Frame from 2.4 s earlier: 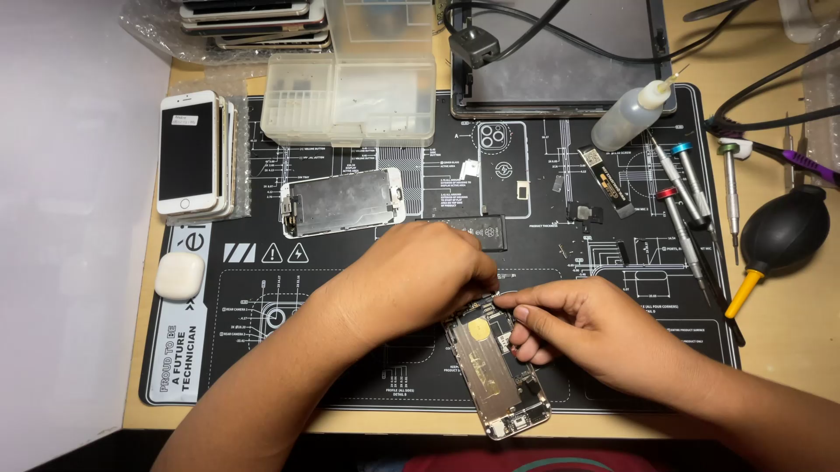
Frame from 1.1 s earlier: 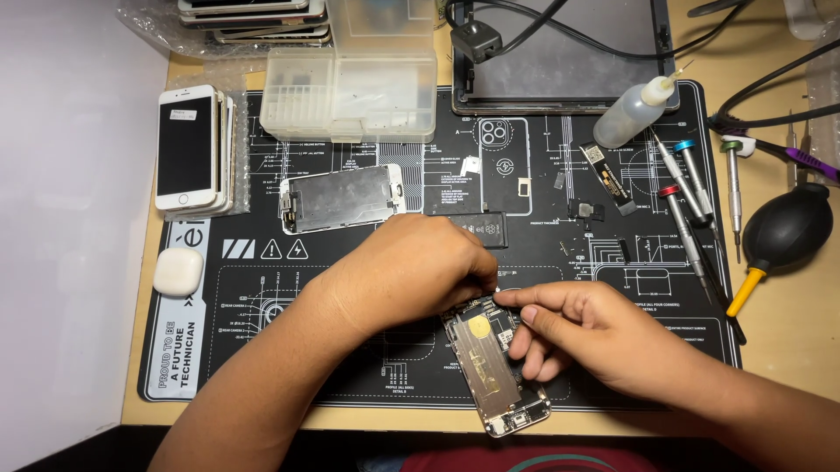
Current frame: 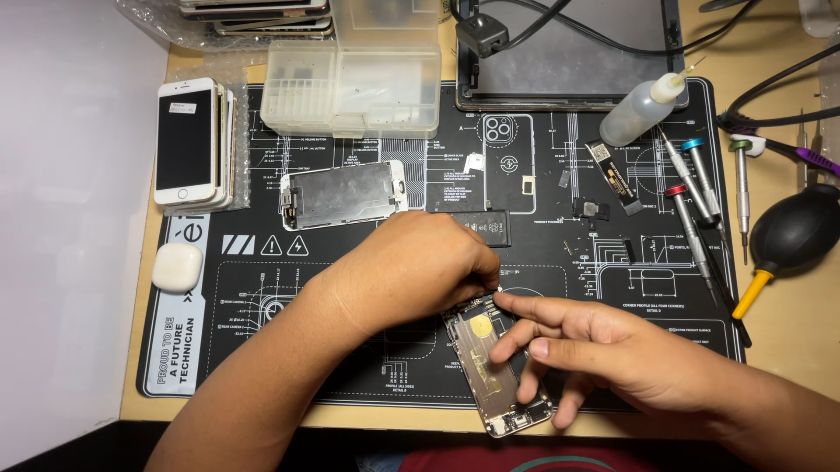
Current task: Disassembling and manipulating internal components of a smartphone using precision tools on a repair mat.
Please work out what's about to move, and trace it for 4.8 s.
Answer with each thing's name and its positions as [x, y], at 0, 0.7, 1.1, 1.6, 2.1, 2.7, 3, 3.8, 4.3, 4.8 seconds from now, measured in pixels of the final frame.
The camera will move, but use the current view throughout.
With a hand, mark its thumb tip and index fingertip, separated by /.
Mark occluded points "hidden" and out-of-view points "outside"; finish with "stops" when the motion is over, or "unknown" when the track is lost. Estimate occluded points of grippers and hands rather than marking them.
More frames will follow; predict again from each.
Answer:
right hand: [534, 346]/[490, 302] [551, 301]/[497, 302] [557, 302]/[499, 303] [561, 289]/[498, 302] [566, 279]/[500, 301] [567, 263]/[499, 296] [565, 263]/[498, 298] [564, 280]/[498, 302] [586, 266]/[521, 271] [564, 289]/[516, 279]

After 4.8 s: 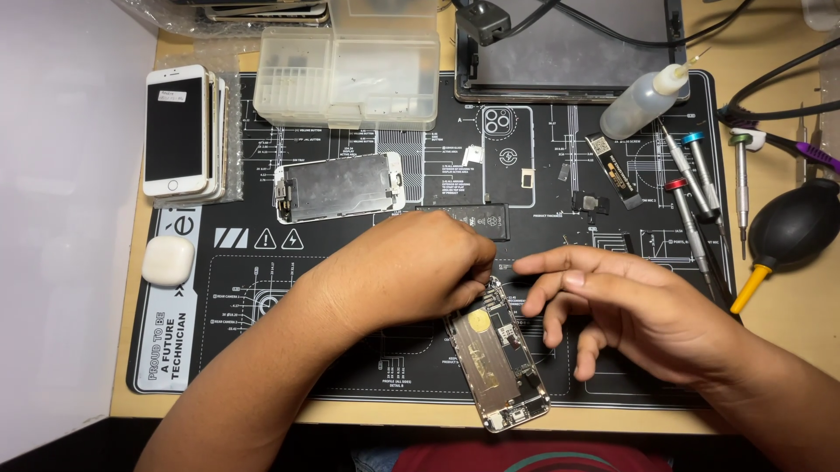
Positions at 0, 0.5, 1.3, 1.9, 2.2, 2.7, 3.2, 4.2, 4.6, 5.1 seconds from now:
small black camera module: hidden hidden [489, 284] [489, 284] [489, 284] hidden hidden hidden hidden [517, 266]
left hand: [473, 285]/[466, 282] [467, 285]/[494, 275] [463, 285]/[482, 272] [459, 283]/[463, 283] [456, 288]/[463, 284] [444, 281]/[451, 280] [445, 278]/[451, 279] [444, 277]/[452, 278] [441, 280]/[454, 277] [477, 263]/[473, 269]
right hand: [565, 283]/[515, 273] [532, 322]/[499, 309] [529, 321]/[500, 305] [529, 321]/[499, 303] [528, 311]/[506, 293] [485, 308]/[486, 289] [488, 297]/[485, 283] [484, 294]/[480, 283] [481, 293]/[483, 286] [526, 265]/[527, 265]

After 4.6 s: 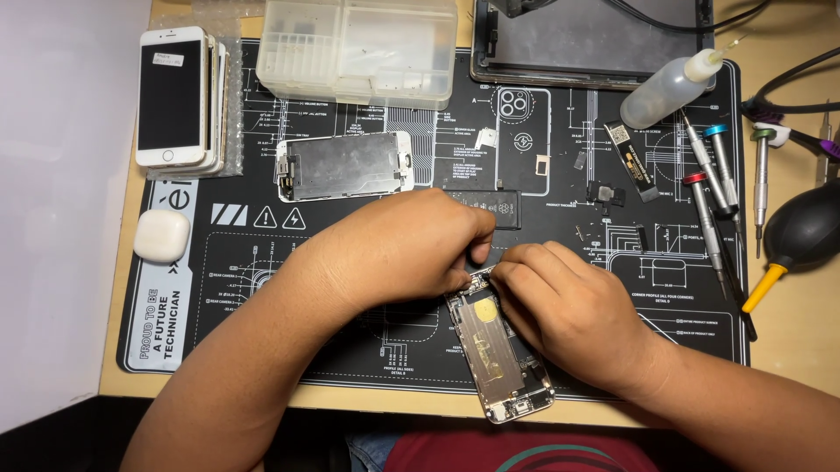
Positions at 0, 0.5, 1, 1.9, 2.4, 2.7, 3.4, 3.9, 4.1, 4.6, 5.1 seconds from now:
small black camera module: hidden [532, 254] [555, 270] [552, 275] [548, 279] [546, 281] [567, 256] [577, 255] hidden hidden hidden
left hand: [453, 266]/[467, 263] [494, 250]/[488, 255] [542, 259]/[544, 264] [554, 262]/[541, 268] [549, 265]/[536, 270] [538, 273]/[531, 269] [544, 255]/[549, 255] [564, 250]/[558, 251] [570, 252]/[564, 260] [583, 260]/[570, 266] [580, 266]/[571, 267]
right hand: [496, 281]/[498, 274] [543, 253]/[543, 254] [567, 257]/[556, 275] [562, 263]/[551, 280] [556, 267]/[552, 279] [555, 268]/[551, 279] [592, 259]/[589, 228] [575, 265]/[581, 245] [581, 262]/[586, 253] [588, 261]/[591, 264] [595, 263]/[594, 269]

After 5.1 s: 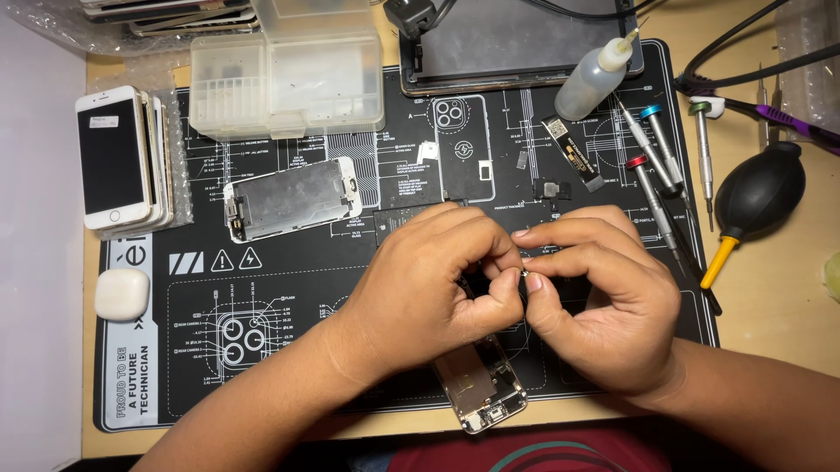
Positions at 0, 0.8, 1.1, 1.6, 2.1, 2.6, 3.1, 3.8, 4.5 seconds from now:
small black camera module: hidden [528, 259] [525, 259] [523, 260] [523, 261] [520, 264] [518, 267] [509, 273] [375, 121]
left hand: [510, 274]/[499, 277] [478, 221]/[495, 233] [466, 212]/[480, 224] [477, 212]/[482, 202] [389, 135]/[417, 117] [323, 247]/[319, 235] [268, 76]/[269, 26] [490, 255]/[494, 263] [363, 120]/[358, 123]
right hand: [527, 268]/[528, 274] [542, 256]/[535, 262] [538, 256]/[532, 262] [537, 259]/[528, 264] [536, 260]/[528, 266] [534, 264]/[525, 267] [529, 267]/[520, 270] [513, 257]/[508, 271] [506, 269]/[485, 279]

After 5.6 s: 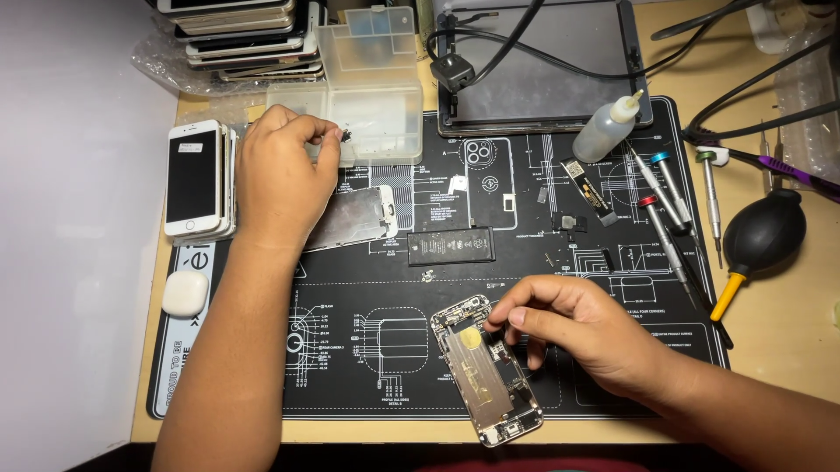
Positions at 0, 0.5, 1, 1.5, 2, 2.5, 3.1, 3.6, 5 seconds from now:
opened smartphone chassis: [487, 371] [487, 371] [487, 371] [487, 371] [478, 372] [480, 370] [477, 366] [486, 366] [475, 359]
left hand: [333, 133]/[332, 134] [323, 149]/[336, 108] [441, 311]/[427, 311] [438, 303]/[423, 304] [430, 304]/[422, 309] [439, 311]/[434, 305] [421, 306]/[415, 314] [424, 307]/[403, 321] [408, 330]/[406, 326]
right hand: [511, 318]/[494, 324] [524, 309]/[509, 296] [505, 333]/[506, 323] [478, 413]/[542, 358] [472, 441]/[491, 313] [481, 435]/[486, 311] [502, 423]/[487, 314] [516, 422]/[496, 305] [546, 331]/[538, 295]

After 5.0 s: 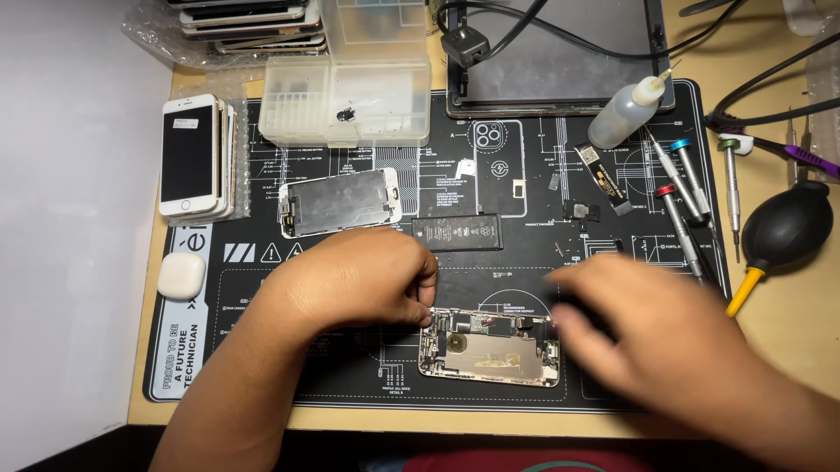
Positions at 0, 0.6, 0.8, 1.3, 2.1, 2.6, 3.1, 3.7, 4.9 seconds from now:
red-capped silver screwdriver: [681, 235] [666, 216] [675, 203] [634, 248] [596, 267] [588, 271] [602, 268] [599, 267] [604, 282]
left hand: [416, 317]/[415, 312] [409, 304]/[395, 311] [394, 276]/[408, 297] [384, 311]/[389, 315] [408, 301]/[407, 313] [408, 297]/[393, 305] [414, 319]/[419, 320] [411, 316]/[418, 326] [398, 180]/[391, 171]
right hand: [560, 321]/[552, 284] [668, 222]/[683, 218] [671, 209]/[686, 219] [640, 258]/[651, 240] [623, 295]/[635, 274] [621, 296]/[631, 279] [641, 293]/[647, 279] [638, 286]/[650, 276] [640, 300]/[654, 287]

